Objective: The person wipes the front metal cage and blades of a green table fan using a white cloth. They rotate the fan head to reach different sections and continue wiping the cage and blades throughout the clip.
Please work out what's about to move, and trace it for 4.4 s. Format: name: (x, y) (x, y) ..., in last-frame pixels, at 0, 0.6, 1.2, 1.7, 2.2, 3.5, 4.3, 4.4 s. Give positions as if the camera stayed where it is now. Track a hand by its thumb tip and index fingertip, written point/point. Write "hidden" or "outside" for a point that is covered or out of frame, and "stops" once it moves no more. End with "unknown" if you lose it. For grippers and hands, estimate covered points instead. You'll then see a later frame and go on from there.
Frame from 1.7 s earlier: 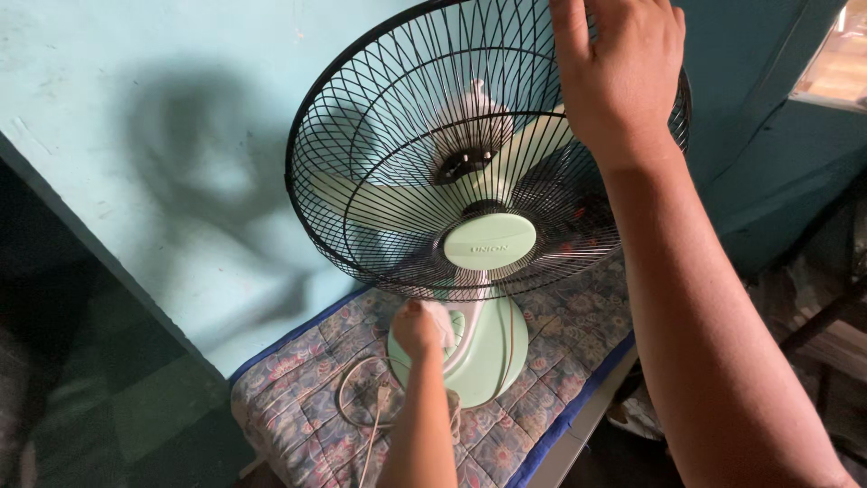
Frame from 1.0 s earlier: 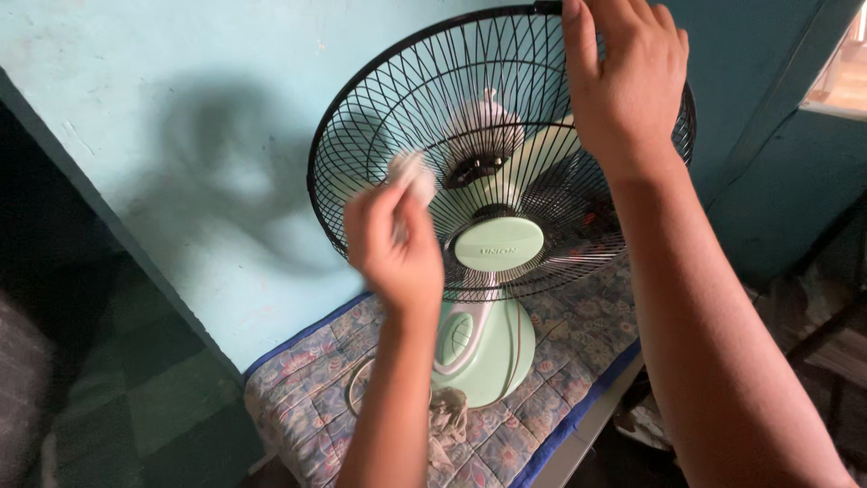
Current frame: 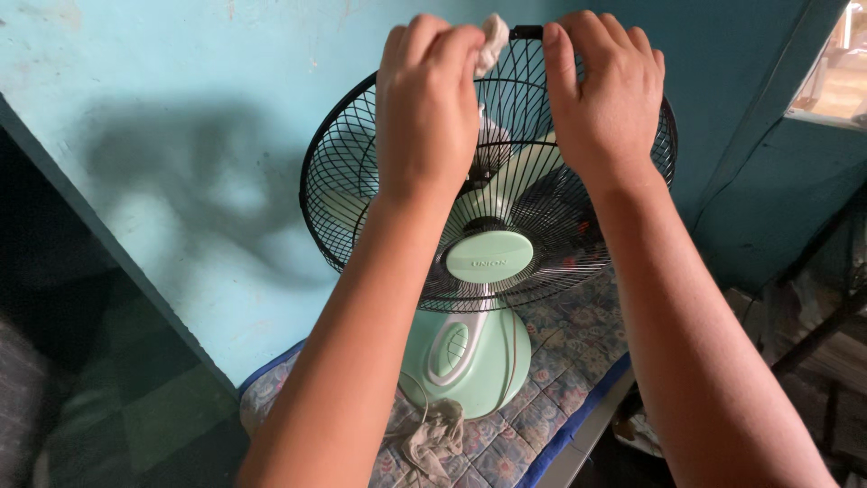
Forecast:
white cloth: (490, 43) (495, 125) (482, 65) (486, 80) (490, 93) (527, 100) (453, 93) (457, 92)
left hand: (472, 51)/(474, 40) (483, 141)/(489, 133) (470, 48)/(475, 43) unknown
right hand: (559, 35)/(561, 45) (558, 38)/(561, 48) (561, 37)/(561, 44) (563, 39)/(564, 45) (562, 37)/(565, 45) (568, 42)/(561, 42) (575, 45)/(566, 46) (575, 45)/(566, 44)

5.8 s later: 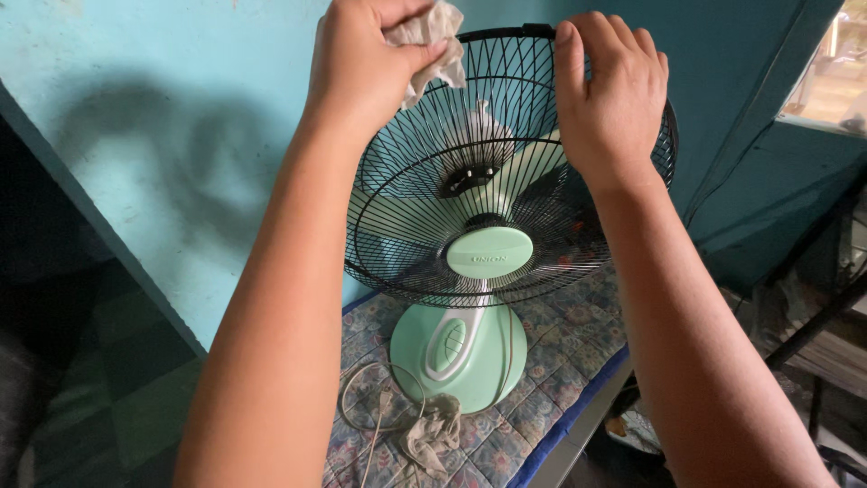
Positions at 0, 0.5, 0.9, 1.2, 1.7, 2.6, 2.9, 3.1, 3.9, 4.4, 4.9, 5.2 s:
white cloth: (431, 47) (426, 88) (328, 130) (370, 83) (479, 80) (492, 79) (436, 80) (388, 70) (425, 105) (422, 118) (434, 69) (417, 91)
left hand: (444, 44)/(436, 6) (428, 124)/(423, 77) (325, 160)/(329, 137) (409, 136)/(394, 106) (522, 161)/(509, 98) (521, 153)/(509, 94) (449, 126)/(433, 103) (390, 102)/(375, 76) (498, 185)/(485, 121) (518, 211)/(490, 131) (485, 97)/(454, 24) (404, 70)/(415, 44)

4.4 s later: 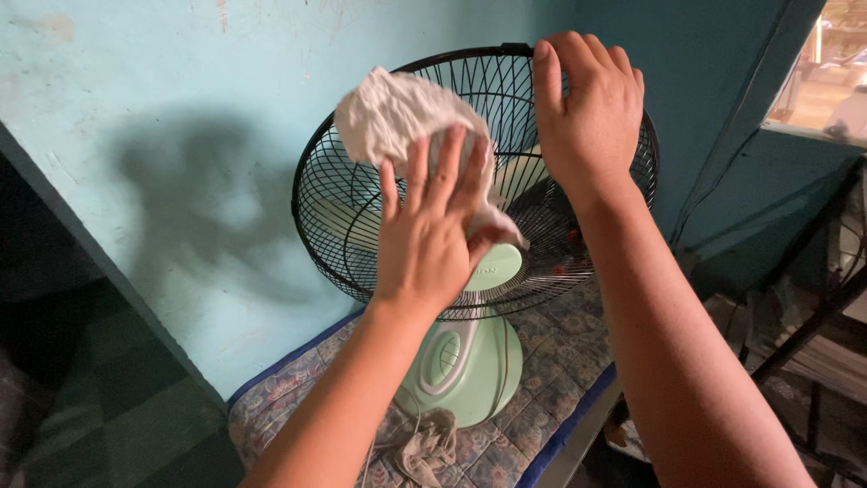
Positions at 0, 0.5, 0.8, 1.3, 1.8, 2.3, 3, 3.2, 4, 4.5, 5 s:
white cloth: (413, 130) (425, 82) (407, 104) (310, 167) (415, 45) (471, 63) (470, 85) (474, 87) (482, 148) (483, 98) (475, 154)
left hand: (509, 222)/(480, 143) (474, 110)/(444, 39) (394, 84)/(405, 59) (290, 144)/(300, 140) (452, 88)/(460, 44) (488, 123)/(492, 79) (486, 160)/(497, 101) (496, 173)/(501, 93) (495, 202)/(491, 171) (516, 156)/(505, 106) (485, 200)/(482, 190)
right hand: (547, 51)/(543, 55) (548, 54)/(545, 56) (551, 54)/(547, 57) (553, 54)/(549, 59) (553, 56)/(549, 58) (566, 55)/(552, 54) stops

